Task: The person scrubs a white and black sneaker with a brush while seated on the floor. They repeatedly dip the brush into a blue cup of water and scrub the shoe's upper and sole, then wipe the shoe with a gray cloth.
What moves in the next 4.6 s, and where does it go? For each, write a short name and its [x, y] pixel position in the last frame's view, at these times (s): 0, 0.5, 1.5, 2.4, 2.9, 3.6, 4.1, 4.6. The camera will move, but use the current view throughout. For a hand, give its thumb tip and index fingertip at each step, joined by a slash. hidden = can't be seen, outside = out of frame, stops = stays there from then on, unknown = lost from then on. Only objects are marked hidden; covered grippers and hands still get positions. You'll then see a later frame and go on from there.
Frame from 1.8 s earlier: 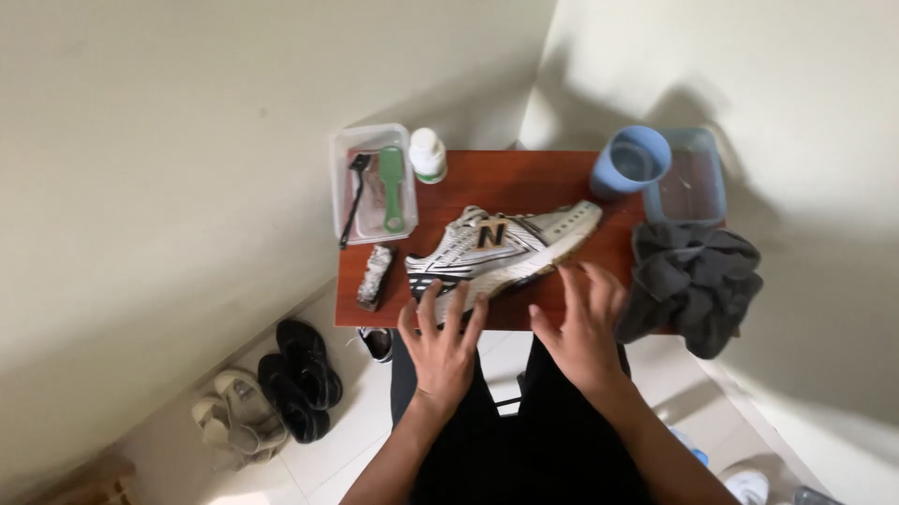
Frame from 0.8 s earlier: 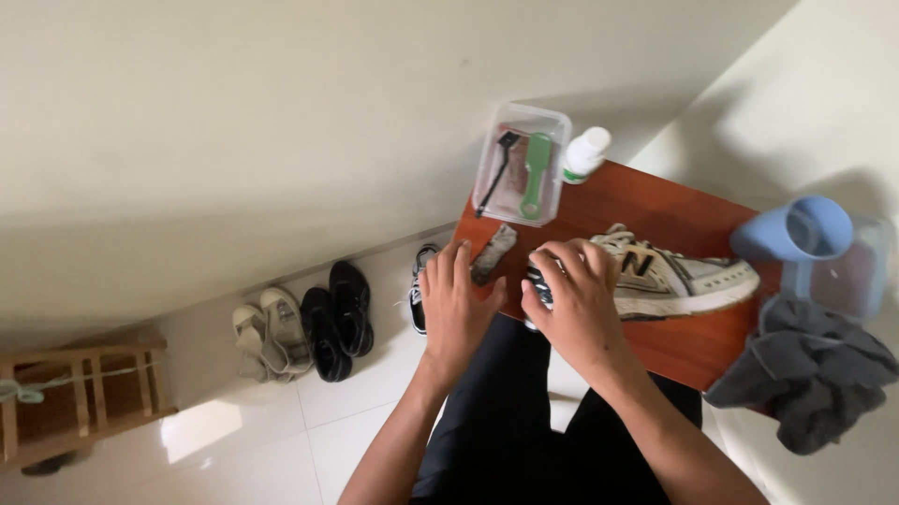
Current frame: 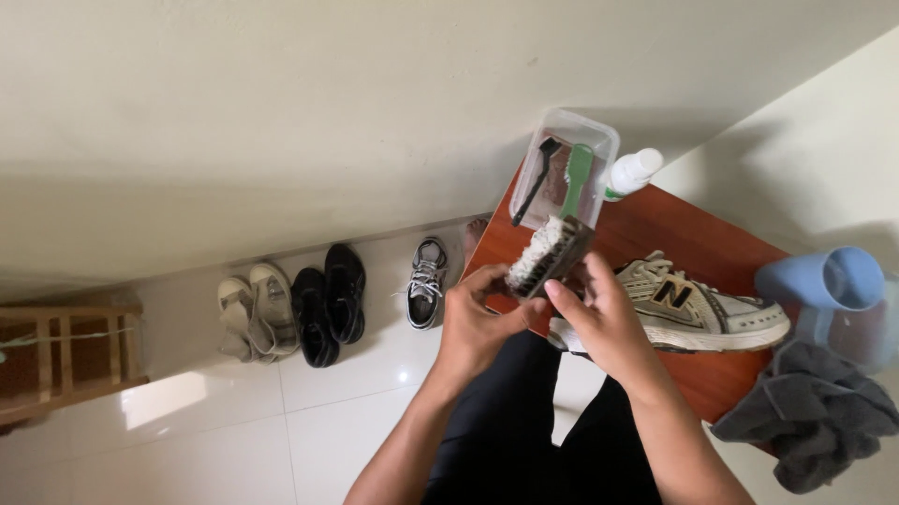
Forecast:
wooden scrub brush: [549, 258] [734, 310] [781, 369] [724, 292] [680, 260] [553, 170] stops
left hand: [549, 307]/[521, 278] [657, 371]/[641, 318] [623, 339]/[646, 297] [651, 351]/[673, 338] [632, 345]/[622, 304] [521, 206]/[513, 202] stops
right hand: [542, 289]/[547, 250] [727, 341]/[745, 278] [786, 387]/[795, 358] [732, 312]/[747, 276] [685, 283]/[713, 240] [539, 171]/[563, 178] [536, 177]/[554, 176] [546, 169]/[562, 179]

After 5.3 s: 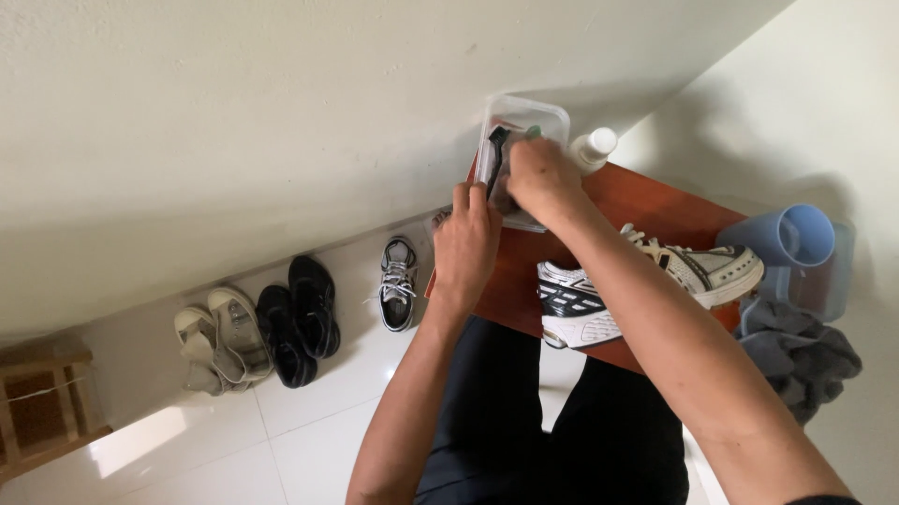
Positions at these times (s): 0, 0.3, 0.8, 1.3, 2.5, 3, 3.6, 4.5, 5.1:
white and black sneaker: [652, 283] [652, 283] [652, 283] [652, 283] [652, 283] [652, 283] [652, 283] [642, 300] [632, 293]
wooden scrub brush: [514, 168] [520, 161] [555, 153] [600, 156] [882, 278] [826, 266] outside [716, 321] [711, 295]
left hand: [488, 206]/[482, 198] [491, 208]/[484, 198] [522, 198]/[484, 165] [558, 204]/[525, 157] [877, 349]/[878, 319] [818, 340]/[825, 313] [826, 365]/[835, 331] [634, 303]/[646, 259] [613, 339]/[660, 267]
right hand: [505, 181]/[520, 170] [502, 168]/[527, 171] [557, 176]/[561, 134] [589, 186]/[578, 130] [882, 285]/outside [826, 267]/[842, 253] outside [735, 331]/[745, 299] [701, 303]/[743, 272]

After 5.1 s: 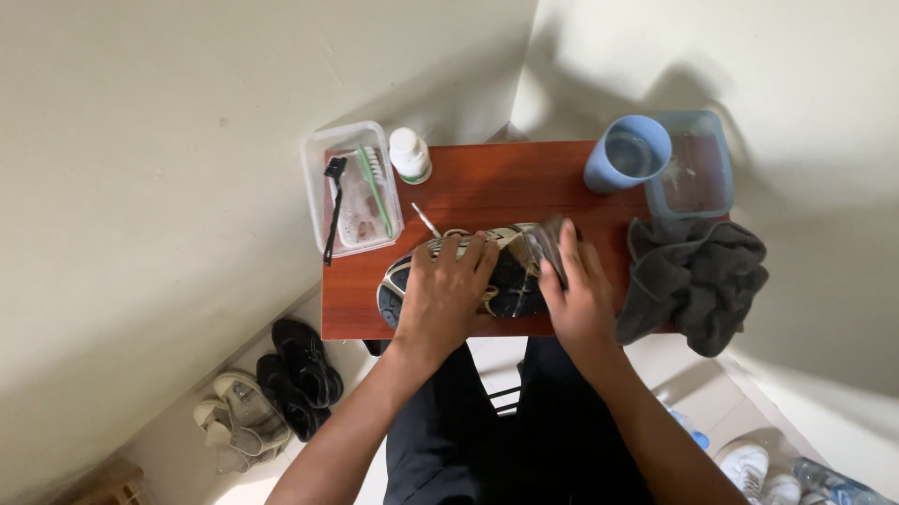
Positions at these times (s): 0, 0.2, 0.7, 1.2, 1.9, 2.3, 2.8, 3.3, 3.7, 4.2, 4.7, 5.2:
white and black sneaker: [478, 278] [477, 275] [476, 275] [475, 280] [479, 282] [478, 285] [478, 288] [476, 290] [480, 290] [479, 294] [479, 300] [481, 292]
wooden scrub brush: [549, 252] [560, 287] [550, 264] [554, 239] [534, 275] [537, 249] [555, 266] [554, 256] [553, 291] [556, 254] [552, 270] [549, 316]
left hand: [486, 324]/[491, 245] [486, 326]/[488, 248] [500, 322]/[488, 248] [484, 316]/[489, 250] [488, 315]/[487, 252] [488, 321]/[489, 259] [484, 325]/[489, 268] stops
right hand: [545, 262]/[567, 220] [561, 305]/[580, 265] [550, 283]/[574, 242] [547, 246]/[573, 207] [531, 288]/[551, 244] [533, 260]/[555, 218] [553, 275]/[580, 235] [551, 267]/[575, 225] [549, 307]/[577, 266] [548, 264]/[577, 222] [544, 281]/[574, 239] [545, 331]/[568, 291]

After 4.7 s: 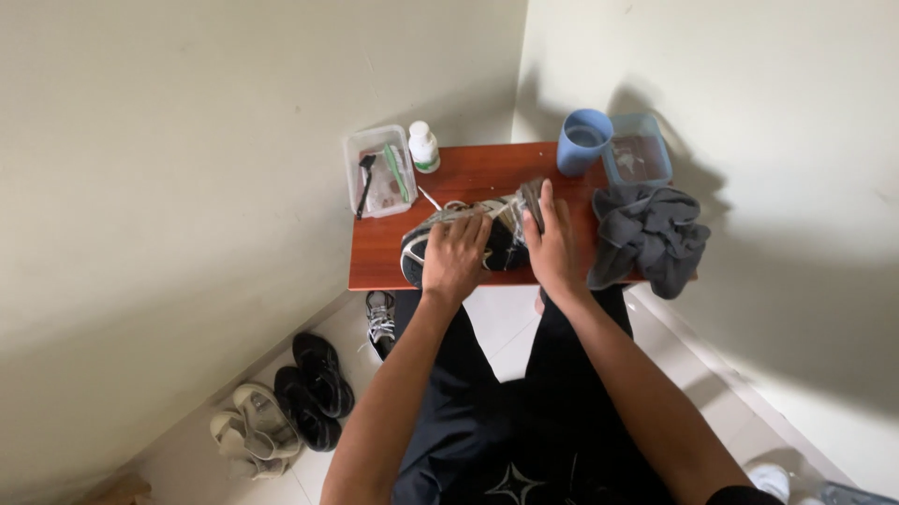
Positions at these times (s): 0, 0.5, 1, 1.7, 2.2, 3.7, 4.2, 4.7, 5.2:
wooden scrub brush: [531, 206] [533, 254] [527, 238] [527, 235] [533, 196] [542, 204] [524, 216] [539, 221] [542, 221]
right hand: [526, 214]/[546, 182] [531, 266]/[547, 232] [522, 250]/[535, 216] [525, 246]/[541, 212] [529, 202]/[547, 171] [535, 212]/[556, 178] [520, 226]/[535, 192] [534, 225]/[555, 190] [537, 228]/[559, 197]

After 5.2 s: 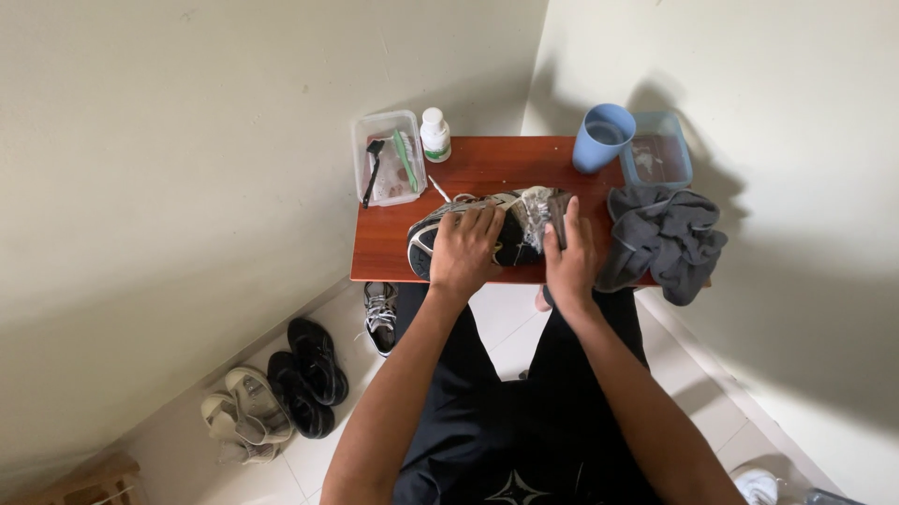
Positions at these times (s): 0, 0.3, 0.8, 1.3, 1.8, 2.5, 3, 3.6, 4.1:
wooden scrub brush: [553, 220] [556, 223] [556, 219] [540, 219] [552, 201] [554, 206] [545, 236] [530, 216] [525, 220]
right hand: [548, 227]/[573, 196] [549, 232]/[575, 201] [553, 224]/[577, 193] [536, 231]/[557, 196] [547, 206]/[570, 176] [548, 208]/[576, 182] [538, 247]/[561, 214] [524, 227]/[542, 193] [520, 228]/[533, 195]

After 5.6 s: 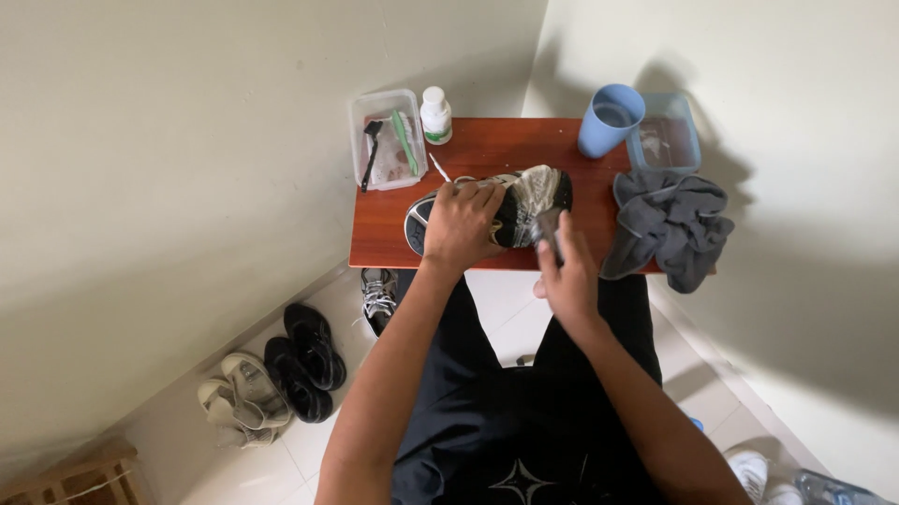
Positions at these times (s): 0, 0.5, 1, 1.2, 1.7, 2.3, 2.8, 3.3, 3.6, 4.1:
wooden scrub brush: [548, 234] [546, 242] [560, 218] [543, 231] [534, 246] [561, 238] [559, 235] [535, 238] [535, 245] [550, 203]
right hand: [540, 244]/[563, 211] [540, 249]/[562, 217] [554, 222]/[582, 192] [534, 240]/[558, 205] [526, 253]/[547, 222] [553, 246]/[580, 217] [550, 243]/[576, 212] [524, 247]/[543, 211] [526, 258]/[548, 223] [545, 212]/[568, 180]

